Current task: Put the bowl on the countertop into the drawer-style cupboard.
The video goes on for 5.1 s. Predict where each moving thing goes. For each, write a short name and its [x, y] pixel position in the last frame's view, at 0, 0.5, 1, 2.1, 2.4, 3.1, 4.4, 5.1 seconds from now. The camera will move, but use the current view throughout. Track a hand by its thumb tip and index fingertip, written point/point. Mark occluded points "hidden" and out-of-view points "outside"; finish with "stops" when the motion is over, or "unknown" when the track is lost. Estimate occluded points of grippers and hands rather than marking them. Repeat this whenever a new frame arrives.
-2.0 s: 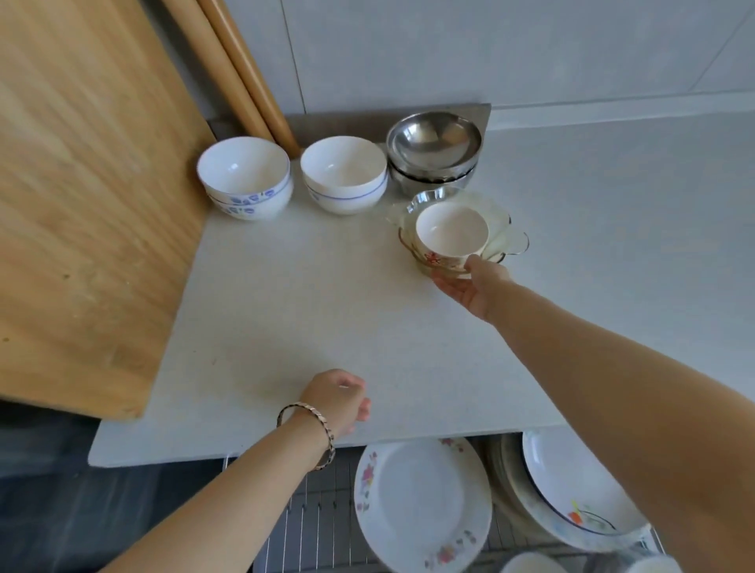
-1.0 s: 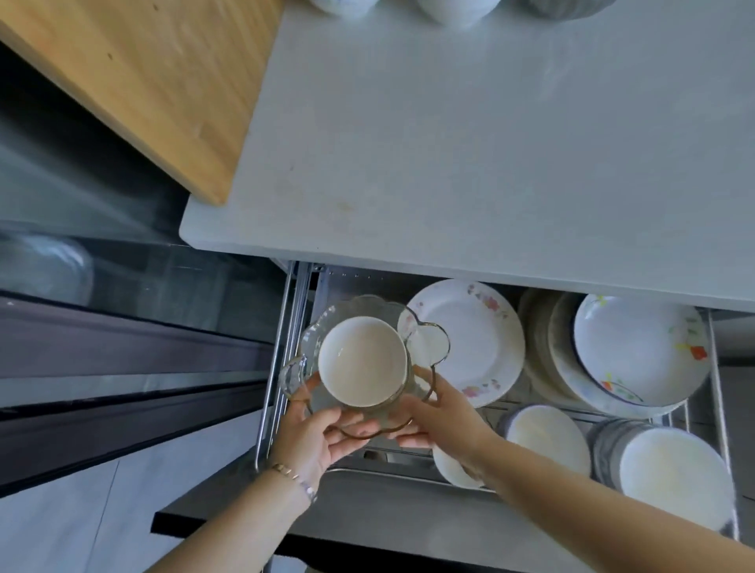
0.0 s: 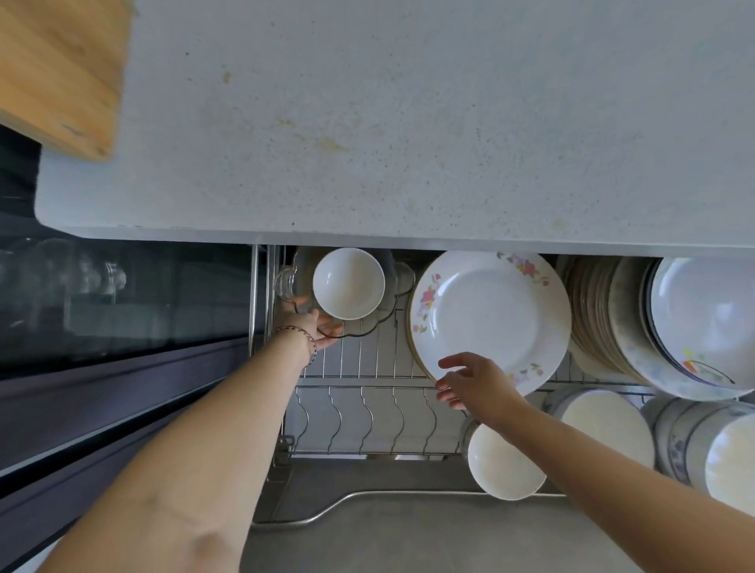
stack of blue floral bowls: outside outside outside outside outside [678, 486] [634, 455] [638, 450]
left hand: [314, 315]/[313, 299] [319, 312]/[321, 328] [384, 284]/[398, 293] outside outside [600, 482]/[581, 418] [572, 428]/[562, 399] outside
right hand: [451, 378]/[435, 365] [455, 381]/[444, 367] [488, 342]/[459, 329] outside outside [749, 500]/[693, 445] [692, 426]/[668, 407] outside

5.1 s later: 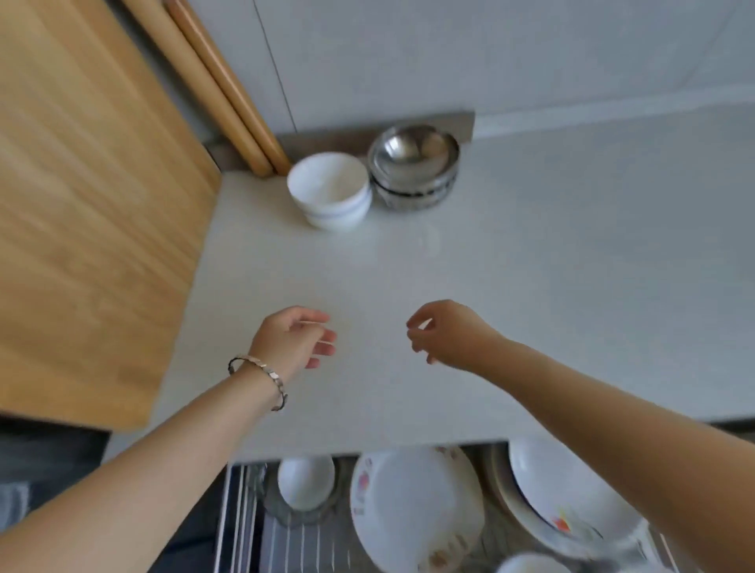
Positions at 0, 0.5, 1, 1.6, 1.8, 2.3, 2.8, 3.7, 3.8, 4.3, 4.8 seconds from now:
stack of white bowls with blue stripe: [330, 189] [330, 189] [338, 275] outside outside outside outside outside stops
left hand: [314, 328]/[329, 322] [279, 263]/[283, 257] [268, 276]/[267, 281] outside/[261, 558] outside outside/[330, 566] outside [342, 566]/[346, 553] [364, 506]/[374, 499] [375, 263]/[391, 265] [335, 259]/[349, 260]
right hand: [411, 330]/[406, 331] [335, 199]/[350, 222] [362, 294]/[358, 294] outside/[356, 538] outside/[378, 570] outside [412, 556]/[414, 554] [453, 549]/[448, 543] [460, 513]/[452, 514] [482, 222]/[481, 235] [416, 190]/[416, 197]

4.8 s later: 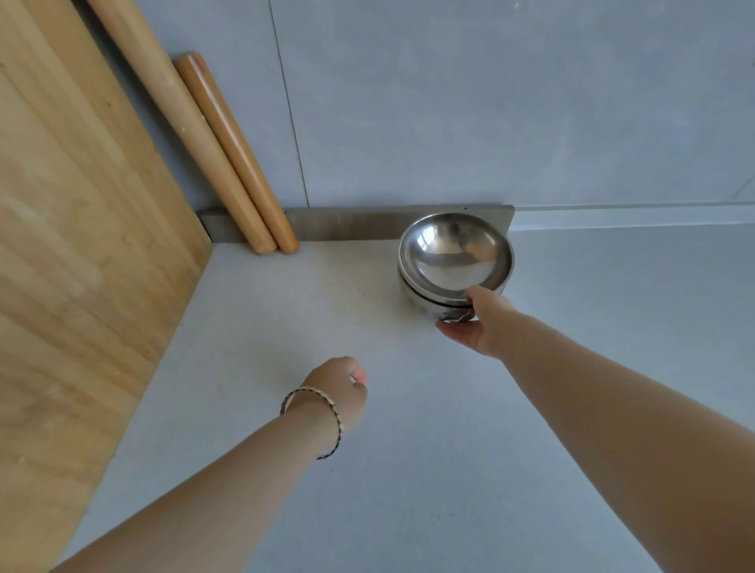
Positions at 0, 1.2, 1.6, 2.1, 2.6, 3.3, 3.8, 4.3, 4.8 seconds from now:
stack of steel bowls: [455, 262] outside outside outside outside outside outside outside outside
left hand: [347, 380]/[365, 381] outside outside outside outside outside outside outside outside
right hand: [457, 296]/[455, 303] outside outside outside outside outside outside outside outside

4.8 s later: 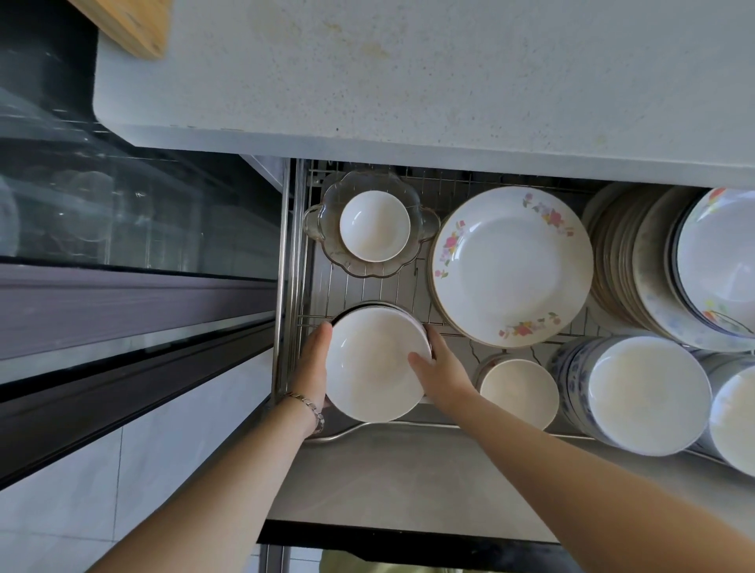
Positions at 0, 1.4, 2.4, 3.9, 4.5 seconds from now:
stack of white bowls with blue stripe: [376, 363] [427, 374] [471, 386] stops
stack of steel bowls: [366, 308] [377, 384] [458, 437] stops
pull-out dish rack drawer: [519, 337] [519, 337] [519, 337] [519, 285] [526, 234]
left hand: [328, 320]/[338, 325] [366, 352]/[374, 341] [374, 362]/[387, 373] [579, 477]/[567, 460] [605, 262]/[589, 271]
right hand: [412, 353]/[424, 320] [447, 349]/[459, 331] [525, 382]/[520, 372] outside outside

